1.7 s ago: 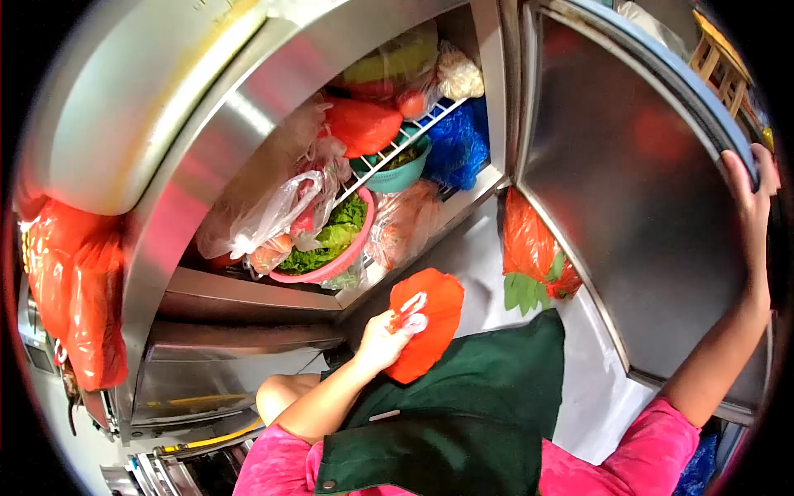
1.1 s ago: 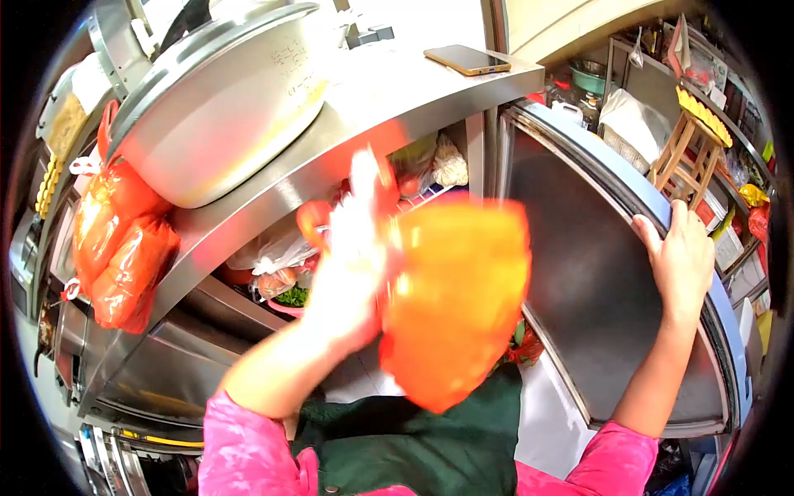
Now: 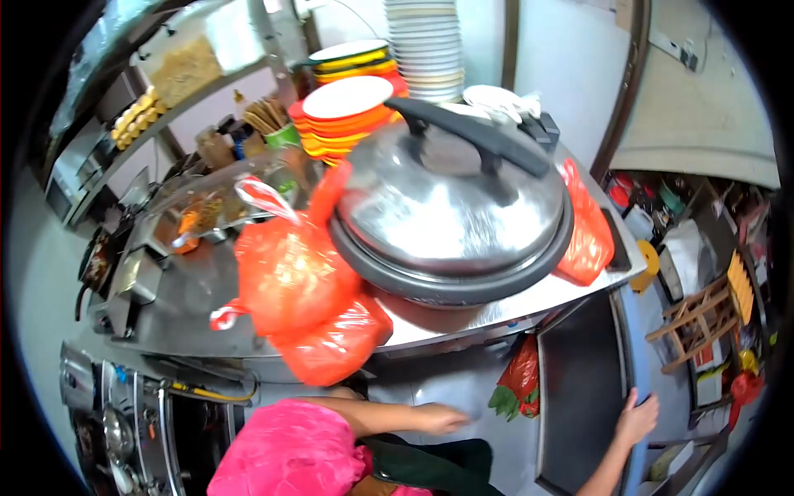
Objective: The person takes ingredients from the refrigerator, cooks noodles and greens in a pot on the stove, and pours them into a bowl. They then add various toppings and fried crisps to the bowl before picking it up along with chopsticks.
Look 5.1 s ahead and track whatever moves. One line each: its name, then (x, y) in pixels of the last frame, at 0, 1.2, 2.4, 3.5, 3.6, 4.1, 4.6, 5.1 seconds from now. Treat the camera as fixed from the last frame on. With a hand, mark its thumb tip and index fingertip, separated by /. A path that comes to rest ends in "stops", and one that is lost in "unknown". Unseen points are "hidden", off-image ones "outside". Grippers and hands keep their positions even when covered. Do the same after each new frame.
steel refrigerator door: (589, 391) (307, 371) hidden hidden hidden hidden hidden hidden
red two-handled bowl with white inside: (349, 99) (335, 94) (175, 239) (186, 275) stops
large steel ladle: hidden hidden (100, 460) (136, 473) (128, 473) (111, 472) (103, 470) (106, 477)
left hand: (457, 431)/(464, 426) (173, 400)/(178, 388) (108, 453)/(108, 453) (135, 470)/(137, 472) (122, 466)/(126, 469) (108, 467)/(112, 470) (105, 466)/(107, 474) (110, 481)/(110, 482)
right hand: (638, 391)/(654, 395) (309, 120)/(316, 122) (149, 257)/(158, 254) (113, 347)/(111, 346) (111, 349)/(109, 349) (120, 357)/(118, 357) (125, 360)/(124, 361) (125, 365)/(124, 366)

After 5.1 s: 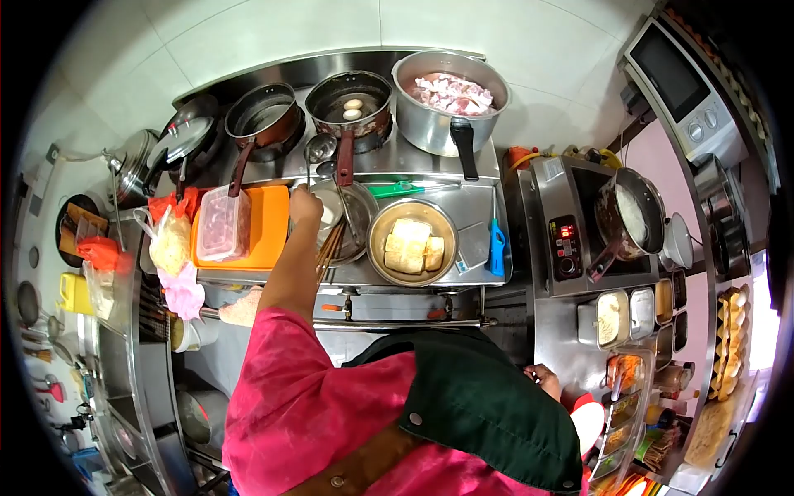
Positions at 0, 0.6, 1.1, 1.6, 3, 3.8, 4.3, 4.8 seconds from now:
large steel ladle: (309, 180) (364, 152) (593, 319) (595, 309) (619, 307) (637, 313) (642, 314) (645, 315)
long thin steel spoon: hidden hidden (606, 331) (612, 354) (615, 342) stops
left hand: (310, 196)/(305, 189) (379, 176)/(384, 158) (583, 321)/(584, 323) (591, 312)/(589, 310) (612, 308)/(615, 311) (631, 314)/(632, 317) (636, 314)/(636, 319) (642, 314)/(641, 318)
right hand: (529, 374)/(528, 371) (593, 372)/(595, 376) (599, 339)/(602, 336) (619, 374)/(613, 365) (628, 348)/(635, 342) (634, 337)/(631, 334) (636, 337)/(634, 334) (645, 364)/(647, 357)

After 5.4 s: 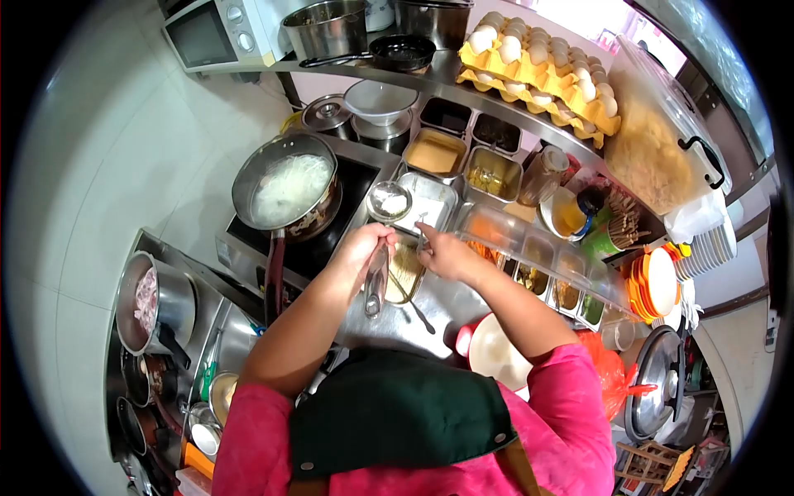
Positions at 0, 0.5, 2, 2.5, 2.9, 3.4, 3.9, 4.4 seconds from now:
large steel ladle: (383, 236) (389, 204) (423, 172) (366, 201) (213, 136) (217, 38) outside outside
small steel seasoning spoon: (418, 223) (408, 197) stops
small steel sauce ladle: (447, 171) (454, 161) (470, 131) (443, 140) (406, 130) stops
chili oil ladle: hidden hidden hidden hidden (340, 17) (335, 4) outside outside
left hand: (390, 230)/(394, 233) (395, 200)/(396, 203) (431, 163)/(430, 166) (370, 197)/(386, 197) (220, 108)/(236, 115) (222, 25)/(250, 35) outside outside
right hand: (421, 251)/(424, 232) (461, 165)/(464, 168) (497, 146)/(502, 152) (458, 149)/(468, 147) (340, 13)/(357, 13) outside outside outside

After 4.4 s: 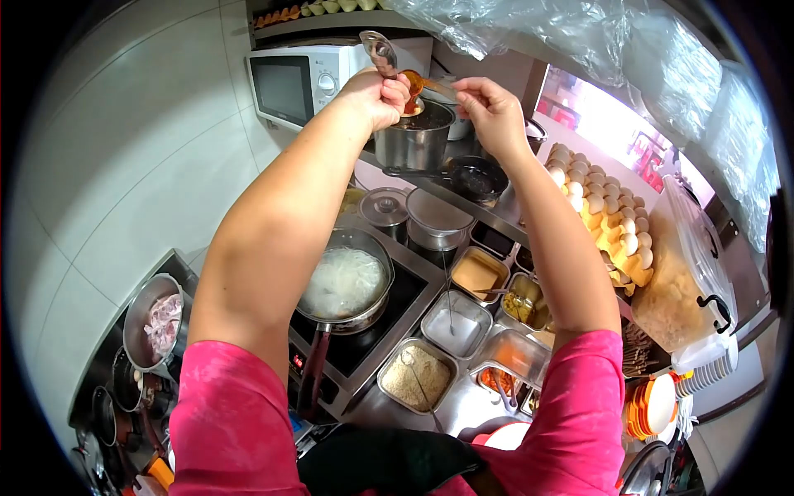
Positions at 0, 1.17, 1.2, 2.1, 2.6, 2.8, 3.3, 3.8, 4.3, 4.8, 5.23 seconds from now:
large steel ladle: (395, 77) (357, 278) (362, 280) (367, 300) (358, 292) (376, 291) (352, 279) (362, 296) (363, 296) (365, 291) (375, 304)
left hand: (396, 73)/(398, 77) (357, 266)/(364, 267) (360, 273)/(368, 273) (312, 390)/(302, 367) (310, 392)/(302, 371) (307, 388)/(299, 367) (305, 388)/(300, 368) (306, 388)/(301, 368) (305, 389)/(300, 369) (305, 389)/(299, 366) (304, 387)/(295, 363)
right hand: (461, 95)/(458, 88) (346, 301)/(356, 277) (351, 296)/(361, 282) (390, 289)/(386, 285) (380, 303)/(370, 294) (402, 276)/(394, 276) (388, 287)/(387, 280) (394, 286)/(392, 283) (393, 289)/(392, 288) (396, 288)/(397, 287) (400, 322)/(395, 316)

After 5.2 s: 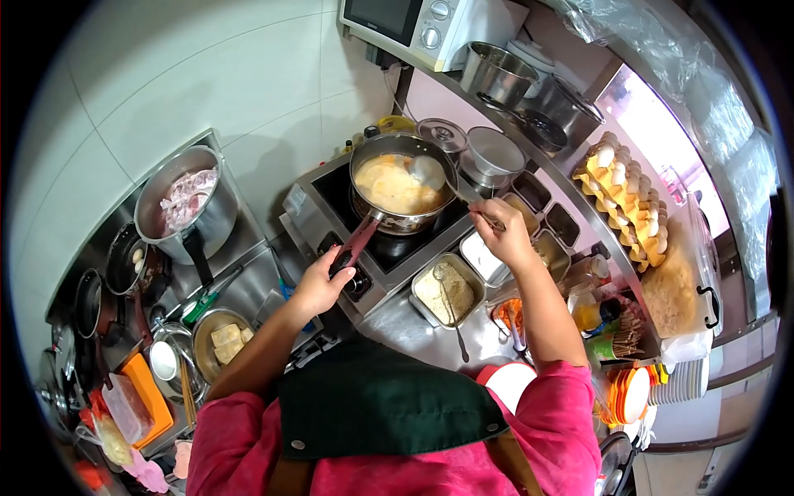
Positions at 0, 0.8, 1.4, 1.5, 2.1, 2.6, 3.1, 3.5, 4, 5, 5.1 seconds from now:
large steel ladle: (459, 193) (436, 216) (376, 183) (373, 183) (383, 215) (369, 214) (370, 215) (350, 225) (315, 241) (172, 416) (162, 413)
small steel seasoning spoon: (484, 239) (484, 239) (487, 235) (486, 237) (497, 265) (500, 266) (500, 266) (511, 237) (501, 258) hidden hidden
left hand: (349, 271)/(343, 245) (445, 232)/(456, 232) (363, 235)/(359, 212) (357, 236)/(353, 211) (373, 260)/(379, 243) (362, 263)/(366, 247) (359, 270)/(364, 252) (348, 265)/(354, 249) (317, 281)/(323, 263) (189, 425)/(190, 421) (177, 420)/(178, 417)
right hand: (478, 216)/(475, 209) (444, 280)/(447, 264) (486, 197)/(502, 191) (480, 197)/(497, 192) (493, 275)/(496, 275) (502, 295)/(500, 289) (505, 295)/(502, 289) (522, 285)/(520, 275) (499, 271)/(494, 262) (446, 337)/(449, 327) (420, 359)/(421, 352)

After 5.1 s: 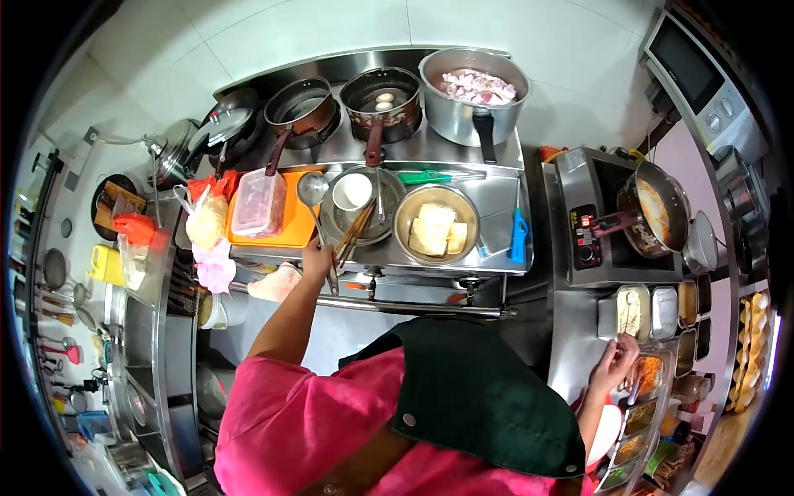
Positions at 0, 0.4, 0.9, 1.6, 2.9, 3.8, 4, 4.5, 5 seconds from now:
bunch of lettuce leaves: hidden hidden hidden hidden (496, 491) outside outside outside outside
left hand: (331, 245)/(333, 244) (332, 244)/(329, 243) (355, 213)/(356, 205) (419, 447)/(427, 445) (495, 490)/(503, 492) (495, 495)/outside outside outside outside
right hand: (614, 342)/(619, 337) (540, 369)/(548, 364) (490, 435)/(492, 433) outside outside outside outside outside outside

